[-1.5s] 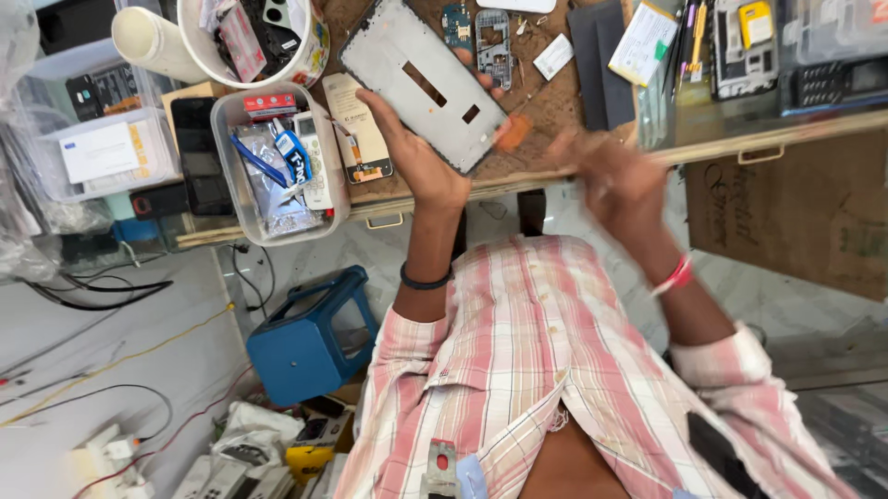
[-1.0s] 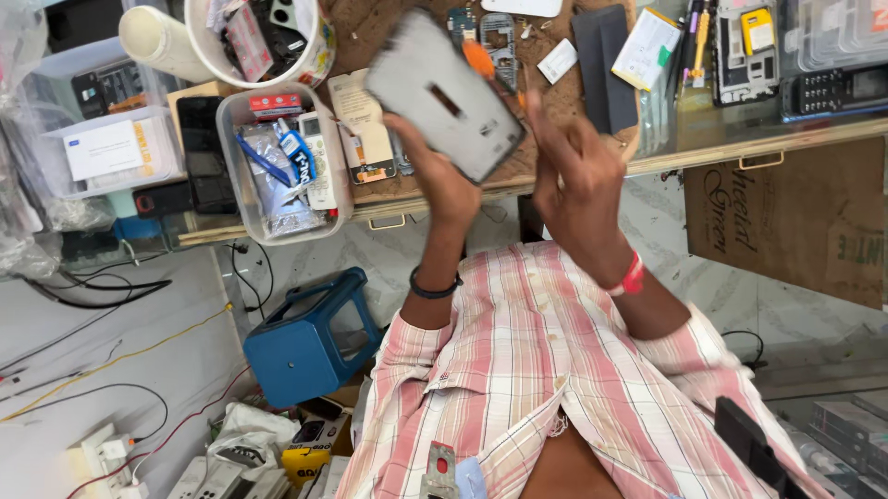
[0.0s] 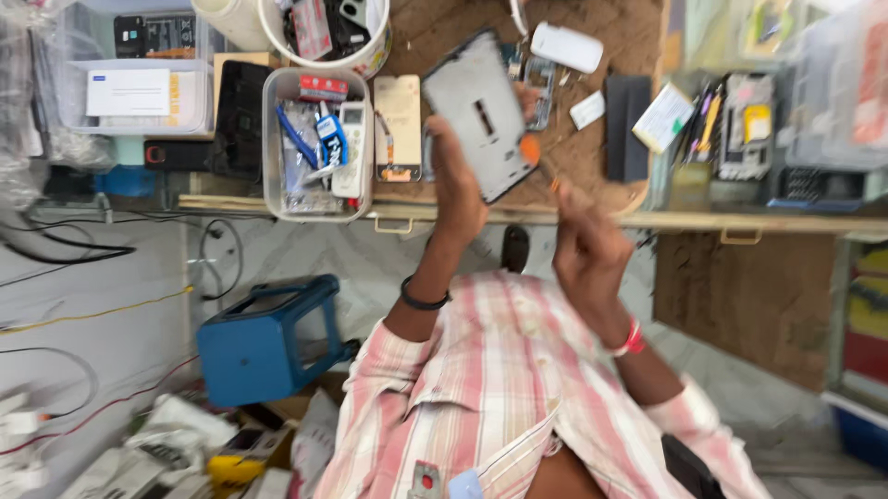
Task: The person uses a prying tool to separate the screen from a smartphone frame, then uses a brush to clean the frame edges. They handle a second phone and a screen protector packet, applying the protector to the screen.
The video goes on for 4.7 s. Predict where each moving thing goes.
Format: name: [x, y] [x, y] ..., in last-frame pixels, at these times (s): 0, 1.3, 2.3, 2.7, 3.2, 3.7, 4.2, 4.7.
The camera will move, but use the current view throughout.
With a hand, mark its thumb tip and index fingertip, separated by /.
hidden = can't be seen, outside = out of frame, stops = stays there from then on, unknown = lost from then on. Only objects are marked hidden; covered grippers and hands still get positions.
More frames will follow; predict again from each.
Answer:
grey smartphone frame with black rim: [481, 118] [457, 104] [463, 130] [525, 167] [517, 157] [517, 162] [536, 153] [573, 160]
orange and black toothbrush: [555, 183] [554, 196] [641, 167] [634, 323] [590, 301] [537, 281] [535, 285] [544, 294]
left hand: [438, 134]/[499, 115] [395, 104]/[473, 70] [393, 152]/[505, 108] [426, 212]/[584, 152] [443, 160]/[562, 145] [457, 150]/[548, 143] [474, 162]/[542, 129] [506, 184]/[566, 143]
right hand: [567, 199]/[559, 166] [560, 222]/[556, 201] [637, 202]/[643, 182] [588, 253]/[618, 252] [579, 253]/[577, 236] [549, 251]/[537, 237] [539, 250]/[536, 242] [545, 255]/[551, 255]

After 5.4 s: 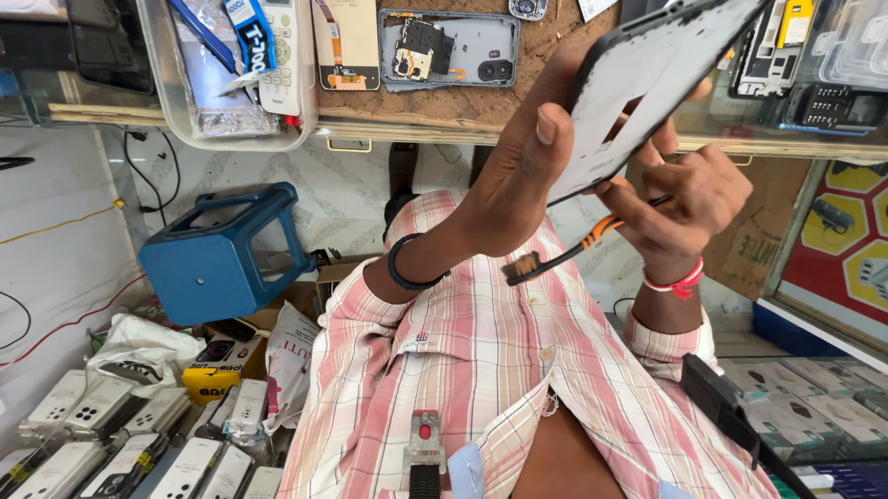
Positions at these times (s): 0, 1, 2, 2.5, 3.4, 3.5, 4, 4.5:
grey smartphone frame with black rim: [645, 97] [702, 153] [694, 156] [683, 151] [502, 77] [529, 66] outside [630, 13]
orange and black toothbrush: [588, 240] [600, 296] [579, 285] [575, 281] [690, 80] [694, 63] [683, 14] [683, 14]
left hand: [545, 140]/[624, 67] [534, 256]/[651, 144] [529, 244]/[663, 133] [546, 222]/[662, 126] [415, 105]/[522, 32] [453, 70]/[542, 10] outside [577, 23]/outside
right hand: [591, 187]/[598, 206] [597, 227]/[630, 217] [586, 211]/[597, 223] [583, 221]/[601, 231] [681, 106]/[700, 107] [696, 92]/[715, 88] [777, 10]/[798, 19] [727, 36]/[744, 29]

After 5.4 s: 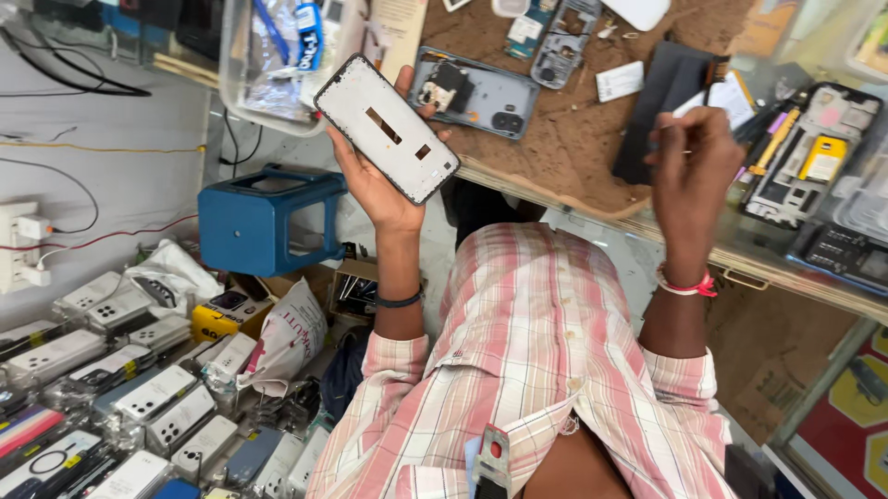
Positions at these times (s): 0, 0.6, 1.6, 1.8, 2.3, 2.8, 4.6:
grey smartphone frame with black rim: [386, 128] [215, 78] [334, 115] [415, 132] [525, 154] [571, 149] [421, 121]
phone screen panel with black front and beige back: [398, 30] outside [451, 15] [505, 35] [617, 66] [663, 65] hidden
left hand: [326, 130]/[370, 71] [153, 69]/[230, 42] [323, 156]/[340, 86] [392, 168]/[420, 113] [478, 178]/[535, 136] [520, 169]/[574, 134] [413, 116]/[452, 84]
right hand: [668, 116]/[670, 133] [312, 50]/outside [419, 53]/[464, 21] [468, 82]/[516, 53] [587, 121]/[636, 88] [637, 120]/[691, 84] unknown

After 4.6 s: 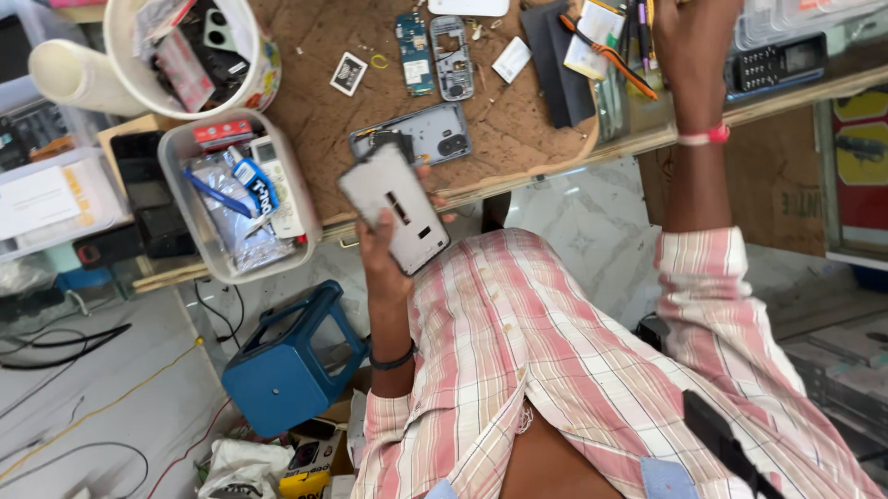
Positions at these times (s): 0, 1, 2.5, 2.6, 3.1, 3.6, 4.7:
grey smartphone frame with black rim: [395, 208] [462, 180] [383, 143] [376, 144] [355, 166] [385, 181] [411, 180]
black tweezers with silver end: hidden hidden [547, 190] [538, 180] [557, 220] [549, 242] [551, 276]
left hand: [389, 209]/[399, 163] [444, 188]/[475, 149] [369, 159]/[403, 112] [363, 159]/[398, 110] [351, 212]/[397, 136] [371, 232]/[433, 173] [385, 254]/[455, 174]

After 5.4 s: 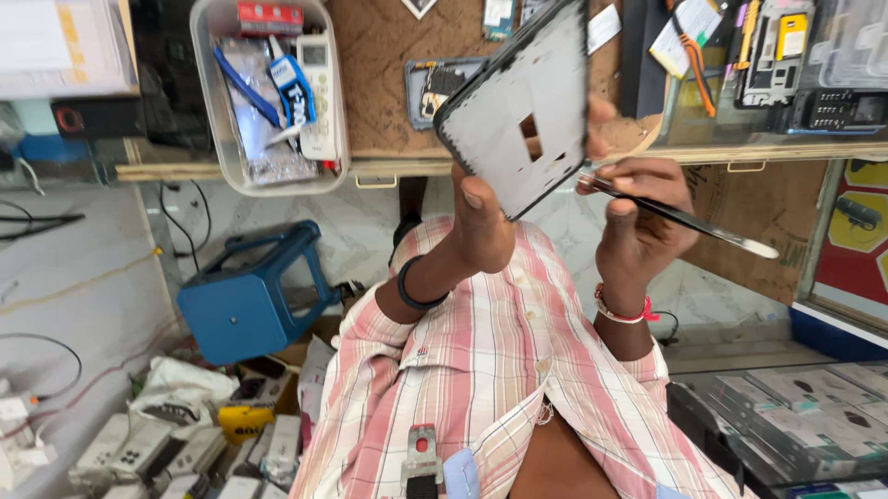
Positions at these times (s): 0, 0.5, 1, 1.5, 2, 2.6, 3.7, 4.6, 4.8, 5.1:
grey smartphone frame with black rim: [520, 118] [492, 106] [521, 88] [524, 56] [533, 5] [607, 54] [578, 117] [600, 111] [604, 108] [570, 116]
black tweezers with silver end: [680, 216] [659, 183] [679, 154] [719, 105] [667, 127] [811, 225] [765, 242] [732, 259] [761, 242] [725, 260]
left hand: [466, 198]/[559, 123] [429, 109]/[520, 74] [462, 93]/[539, 50] [457, 67]/[552, 28] [463, 32]/outside [536, 172]/[676, 71] [521, 219]/[570, 140] [529, 232]/[639, 141] [530, 223]/[607, 139] [510, 226]/[608, 135]
right hand: [617, 204]/[621, 184] [608, 165]/[619, 152] [632, 136]/[639, 125] [661, 94]/[657, 100] [610, 134]/[621, 119] [703, 189]/[717, 175] [655, 186]/[671, 186] [644, 189]/[661, 190] [663, 176]/[681, 177] [631, 195]/[652, 196]

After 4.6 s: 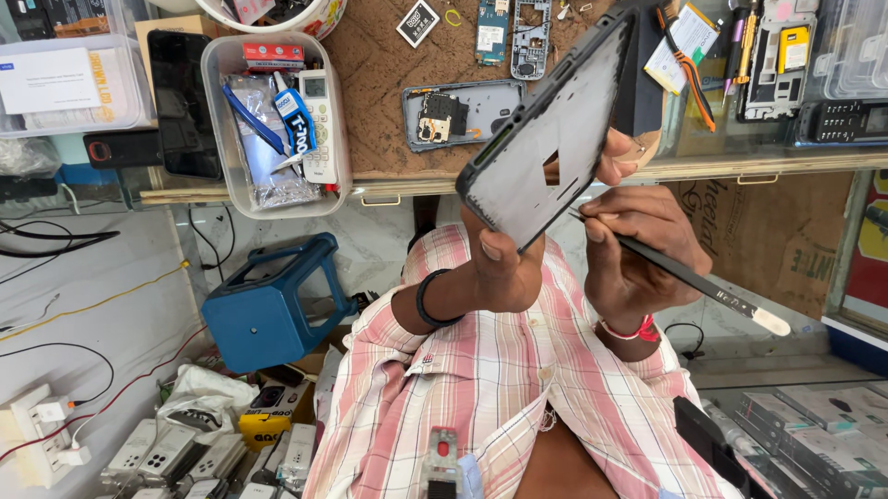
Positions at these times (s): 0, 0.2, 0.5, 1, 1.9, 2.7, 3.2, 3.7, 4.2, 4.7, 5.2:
grey smartphone frame with black rim: [548, 139] [558, 134] [530, 141] [546, 145] [570, 107] [486, 81] outside [619, 74] [636, 57] outside outside
black tweezers with silver end: [680, 272] [705, 256] [675, 272] [695, 259] [673, 196] [766, 3] outside outside outside [727, 67] hidden
left hand: [483, 247]/[591, 164] [491, 238]/[567, 160] [471, 241]/[567, 157] [483, 235]/[582, 140] [505, 162]/[584, 100] [446, 119]/[504, 78] [435, 42]/[495, 2] [622, 93]/[615, 93] [632, 73]/[606, 58] outside outside
right hand: [600, 207]/[617, 207] [617, 195]/[635, 195] [591, 212]/[610, 213] [604, 201]/[624, 202] [598, 184]/[600, 182] outside outside outside outside outside/[730, 26] outside

